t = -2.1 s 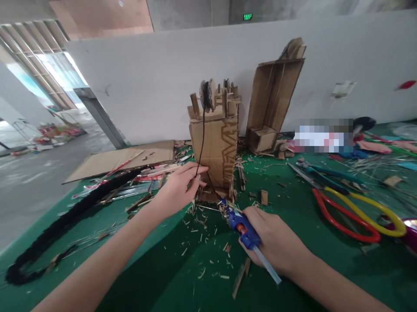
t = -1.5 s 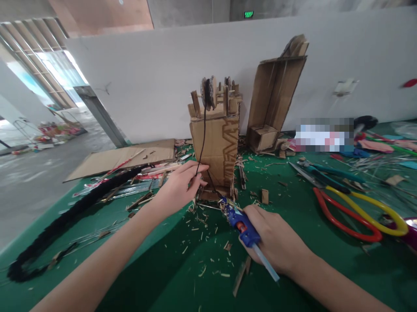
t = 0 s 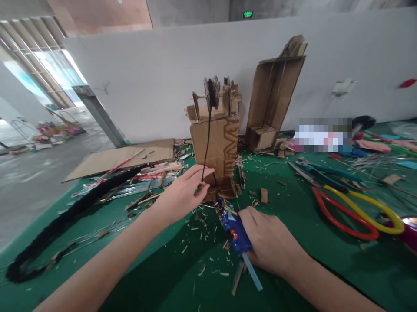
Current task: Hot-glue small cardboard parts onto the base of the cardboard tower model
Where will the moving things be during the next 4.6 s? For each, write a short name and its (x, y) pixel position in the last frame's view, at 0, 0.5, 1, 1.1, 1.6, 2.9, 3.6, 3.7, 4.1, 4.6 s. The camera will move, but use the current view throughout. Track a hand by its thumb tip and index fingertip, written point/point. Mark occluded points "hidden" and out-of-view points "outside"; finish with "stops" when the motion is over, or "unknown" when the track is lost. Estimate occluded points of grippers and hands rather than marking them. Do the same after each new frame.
blue hot glue gun: (235, 229) (234, 229) (234, 229) (233, 229) (234, 229) (235, 230) (236, 231) (237, 232) (261, 254) (297, 239)
left hand: (206, 184)/(215, 171) (207, 194)/(213, 168) (206, 191)/(215, 173) (207, 190)/(214, 174) (206, 190)/(213, 176) (205, 191)/(212, 179) (205, 191)/(211, 182) (205, 191)/(211, 180) (205, 191)/(210, 176) (214, 195)/(218, 181)
right hand: (246, 236)/(241, 228) (245, 236)/(241, 227) (242, 234)/(240, 227) (242, 234)/(240, 227) (245, 235)/(241, 228) (245, 235)/(243, 229) (246, 236)/(243, 229) (247, 238)/(243, 229) (267, 254)/(255, 229) (310, 241)/(292, 228)

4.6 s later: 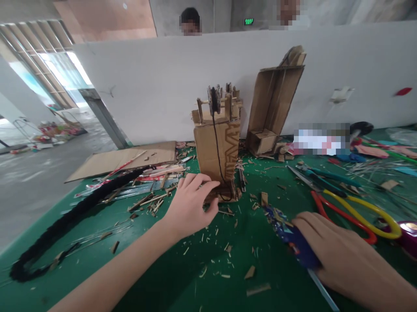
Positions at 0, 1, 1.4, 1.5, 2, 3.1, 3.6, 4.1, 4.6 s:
blue hot glue gun: (297, 243) (302, 259) (302, 259) (302, 259) (302, 259) (302, 259) (302, 259) (298, 251) (250, 233)
black pulley string: (218, 153) (218, 150) (206, 151) (206, 151) (219, 151) (216, 151) stops
left hand: (216, 197)/(220, 184) (208, 192)/(206, 197) (211, 192)/(208, 197) (211, 192)/(208, 198) (210, 194)/(206, 200) (210, 193)/(208, 198) stops
right hand: (310, 245)/(293, 232) (231, 188)/(234, 193) (223, 178)/(223, 185) (224, 176)/(220, 181) (235, 191)/(228, 191) (241, 184)/(236, 184) (316, 236)/(301, 229) (323, 254)/(296, 239) (255, 228)/(259, 232)

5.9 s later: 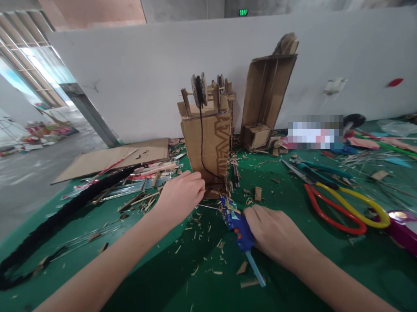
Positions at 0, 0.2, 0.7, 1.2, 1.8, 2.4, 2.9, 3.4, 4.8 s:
blue hot glue gun: (239, 227) (235, 226) (238, 226) (234, 226) (238, 226) (236, 226) (236, 225) (256, 230) (291, 193)
right hand: (246, 220)/(251, 226) (246, 220)/(249, 226) (257, 224)/(250, 227) (254, 222)/(247, 225) (255, 225)/(250, 226) (254, 225)/(249, 227) (255, 225)/(249, 226) (257, 221)/(256, 212) (220, 177)/(220, 182)

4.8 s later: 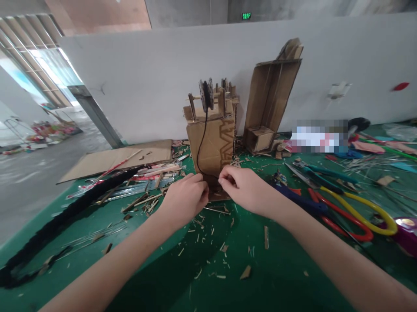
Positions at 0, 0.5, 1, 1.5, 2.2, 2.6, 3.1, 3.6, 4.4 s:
left hand: (204, 191)/(203, 195) (203, 193)/(202, 197) (211, 190)/(212, 189) (218, 180)/(217, 183) (221, 179)/(220, 183) (223, 180)/(221, 183) (225, 179)/(223, 184) (224, 179)/(223, 185) (225, 181)/(224, 187)
right hand: (223, 180)/(223, 185) (226, 177)/(224, 179) (229, 178)/(224, 180) (233, 175)/(230, 174) (233, 189)/(232, 188) (233, 191)/(232, 190) (232, 191)/(233, 194) (231, 199)/(231, 190) (232, 193)/(231, 194)

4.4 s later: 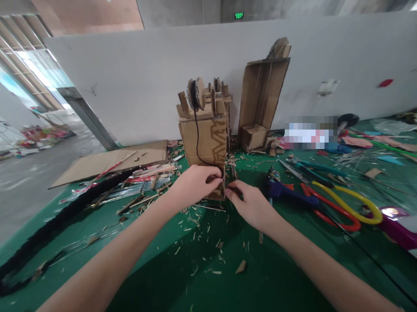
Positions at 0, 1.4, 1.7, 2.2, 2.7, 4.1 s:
left hand: (219, 179)/(219, 185) (219, 180)/(219, 186) (219, 179)/(220, 184) (219, 179)/(220, 184) (220, 179)/(220, 185) (212, 172)/(215, 175)

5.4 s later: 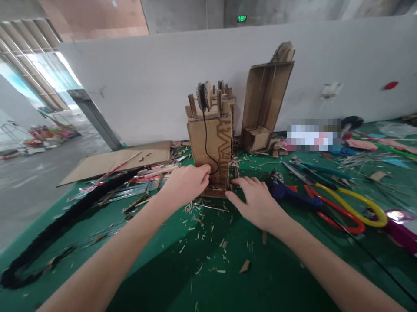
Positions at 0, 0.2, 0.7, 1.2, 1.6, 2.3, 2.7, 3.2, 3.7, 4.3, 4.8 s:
right hand: (231, 191)/(231, 187) (232, 192)/(231, 188) (233, 190)/(232, 189) (230, 195)/(230, 192) (230, 193)/(230, 192) (227, 198)/(229, 191) (227, 197)/(228, 194) (226, 197)/(229, 194) (226, 198)/(229, 193) (229, 198)/(231, 189) (228, 195)/(232, 190)

